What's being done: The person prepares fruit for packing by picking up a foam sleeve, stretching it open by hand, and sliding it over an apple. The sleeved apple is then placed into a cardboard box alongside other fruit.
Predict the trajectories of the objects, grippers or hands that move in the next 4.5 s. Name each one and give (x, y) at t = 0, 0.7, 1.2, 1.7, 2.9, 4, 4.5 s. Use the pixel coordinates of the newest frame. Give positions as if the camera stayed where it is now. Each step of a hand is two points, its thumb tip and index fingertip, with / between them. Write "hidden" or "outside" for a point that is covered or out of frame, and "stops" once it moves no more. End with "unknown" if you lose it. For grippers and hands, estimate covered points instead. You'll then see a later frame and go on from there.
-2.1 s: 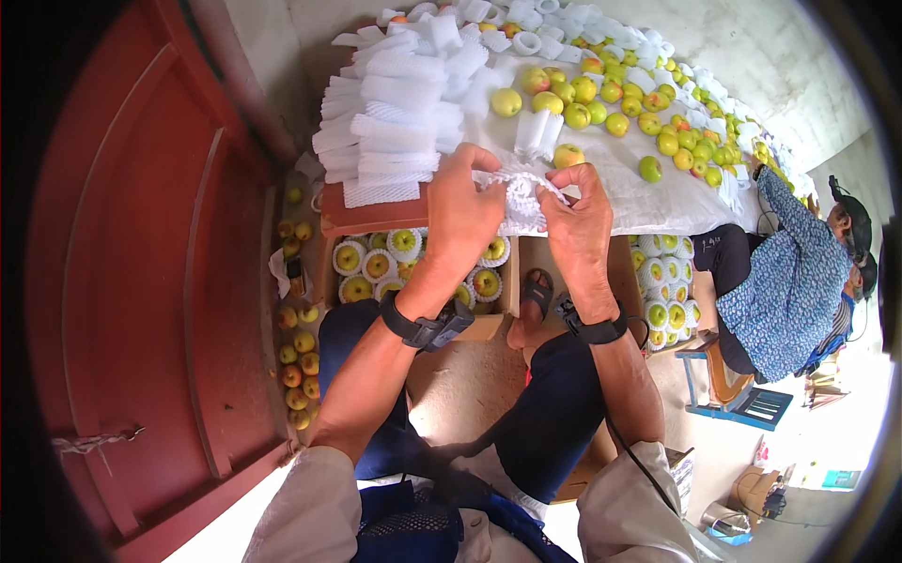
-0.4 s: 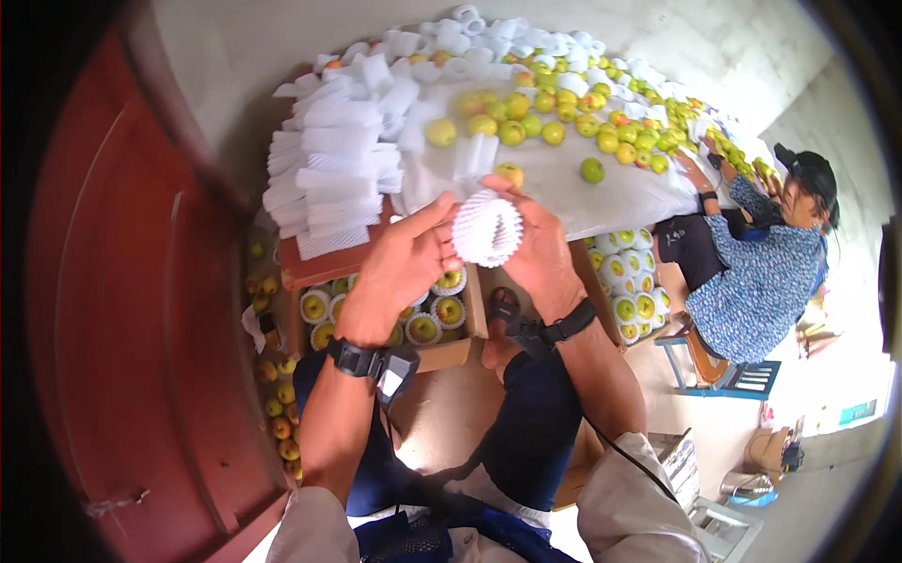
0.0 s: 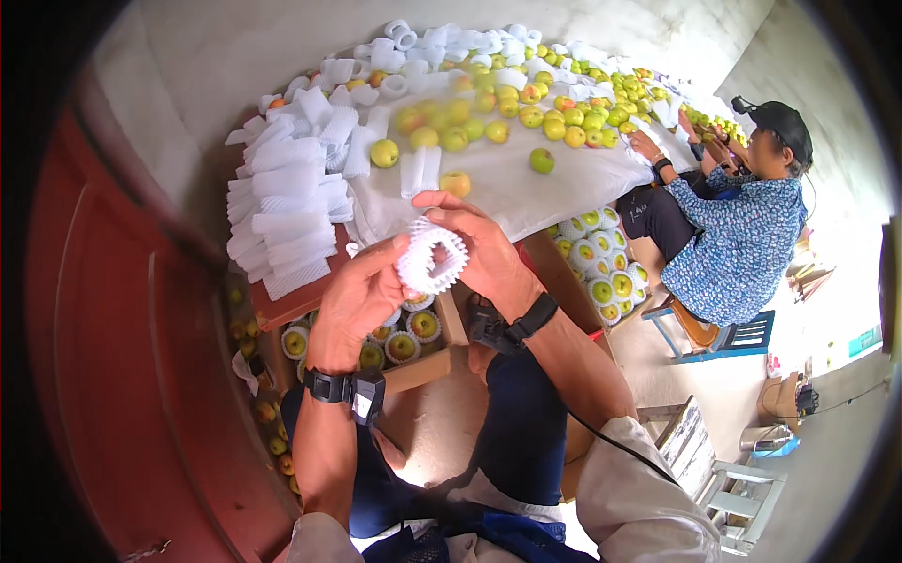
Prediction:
white foam net sleeve: (431, 256) (416, 243) (391, 200) (365, 209) (341, 204) (385, 190) (398, 223)
yellow-green apple: (454, 184) (454, 184) (454, 184) (454, 184) (438, 203) stops
left hand: (392, 236)/(416, 239) (372, 222)/(401, 213) (343, 200)/(382, 199) (332, 212)/(345, 202) (307, 207)/(324, 198) (337, 205)/(356, 198) (356, 213)/(382, 206)
right hand: (438, 215)/(420, 203) (434, 221)/(412, 208) (425, 222)/(434, 209) (477, 194)/(481, 186) (439, 225)/(445, 185) (399, 192)/(404, 189) (415, 202)/(403, 197)

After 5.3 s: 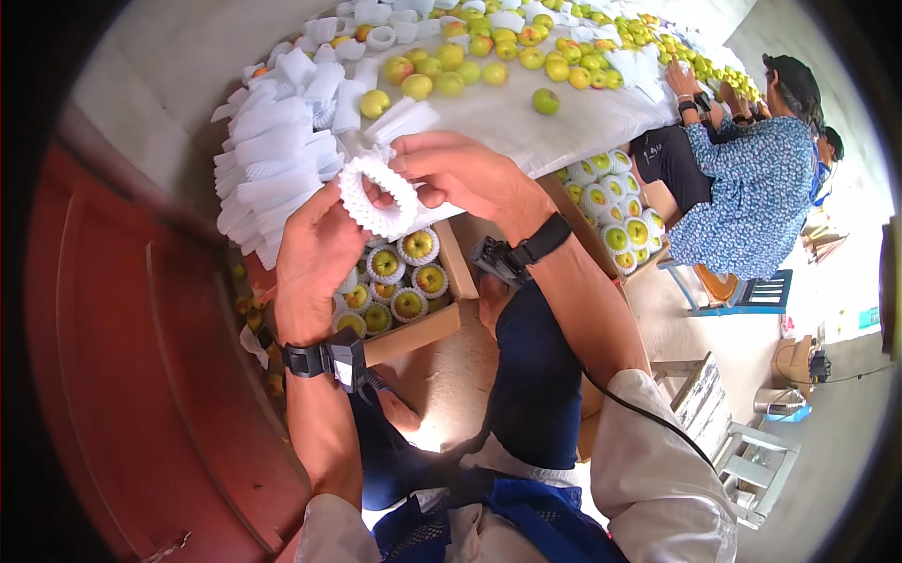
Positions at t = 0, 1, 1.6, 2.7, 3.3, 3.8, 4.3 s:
white foam net sleeve: (378, 196) (433, 137) (427, 149) (427, 154) (429, 153) (432, 154) (420, 155)
left hand: (336, 180)/(366, 173) (406, 127)/(417, 128) (400, 140)/(403, 142) (400, 152)/(399, 149) (403, 155)/(401, 148) (400, 160)/(404, 149) (265, 150)/(268, 135)
right hand: (398, 165)/(387, 162) (450, 120)/(440, 123) (441, 135)/(436, 139) (453, 146)/(447, 139) (455, 144)/(448, 135) (460, 143)/(453, 138) (422, 169)/(412, 129)

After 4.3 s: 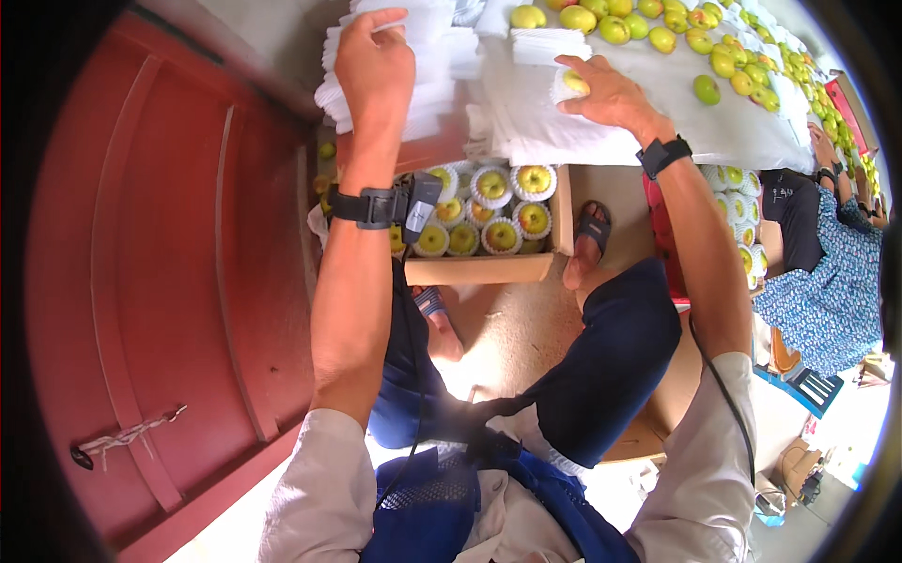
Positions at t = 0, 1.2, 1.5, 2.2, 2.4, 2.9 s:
white foam net sleeve: (569, 87) (521, 230) stops
yellow-green apple: (575, 84) (528, 229) stops
left hand: (389, 30)/(397, 15) (281, 40)/(285, 22) (284, 31)/(288, 14) (304, 30)/(304, 15) (383, 16)/outside (691, 529)/(701, 512)
right hand: (563, 103)/(561, 58) (550, 247)/(527, 224) (550, 249)/(522, 223) (549, 253)/(525, 218) (555, 233)/(551, 224) (604, 70)/(607, 53)

